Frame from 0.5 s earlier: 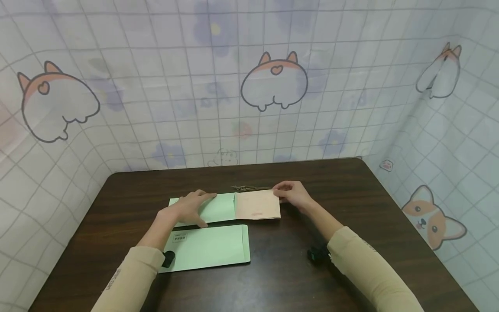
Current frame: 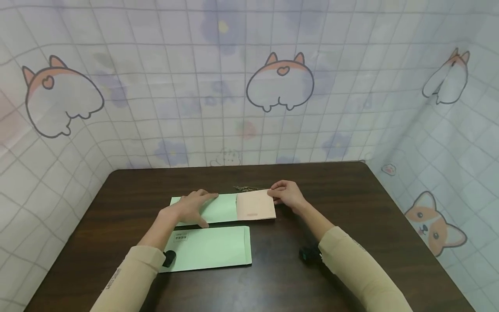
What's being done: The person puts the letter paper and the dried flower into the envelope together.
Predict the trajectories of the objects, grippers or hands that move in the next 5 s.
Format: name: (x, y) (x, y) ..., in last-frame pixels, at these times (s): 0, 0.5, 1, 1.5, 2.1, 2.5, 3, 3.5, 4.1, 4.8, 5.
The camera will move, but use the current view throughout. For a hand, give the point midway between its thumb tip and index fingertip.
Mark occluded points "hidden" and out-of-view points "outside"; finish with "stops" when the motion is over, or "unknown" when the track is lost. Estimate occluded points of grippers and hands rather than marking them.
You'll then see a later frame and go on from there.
peach letter paper: (254, 205) (253, 205) (248, 206) (246, 206) (244, 206) (242, 206) (240, 207) hidden hidden hidden hidden
right hand: (268, 189) (265, 189) (260, 192) (255, 193) (251, 193) (248, 192) (244, 193) (240, 195) (248, 194) (270, 187) (274, 184)

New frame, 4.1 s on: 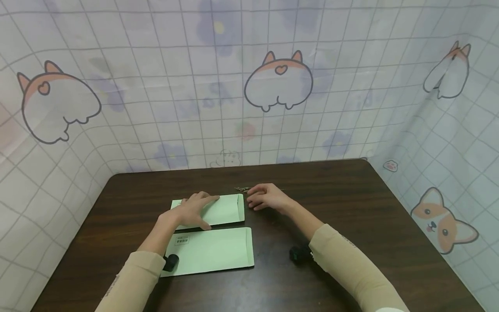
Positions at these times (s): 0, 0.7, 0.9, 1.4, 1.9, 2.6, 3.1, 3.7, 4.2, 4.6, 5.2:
dried flower sprig: (243, 189) (243, 189) (243, 189) (255, 191) (254, 192) (254, 192) (257, 192) (256, 200) (250, 201) (245, 203) (241, 204)
right hand: (248, 195) (271, 188) (275, 184) (278, 186) (278, 189) (279, 188) (282, 190) (281, 194) (272, 196) (263, 198) (256, 200)

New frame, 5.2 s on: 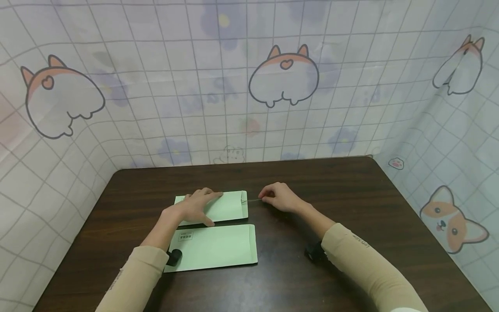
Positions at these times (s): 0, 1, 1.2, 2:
right hand: (260, 197) (252, 195) (251, 195) (246, 197)

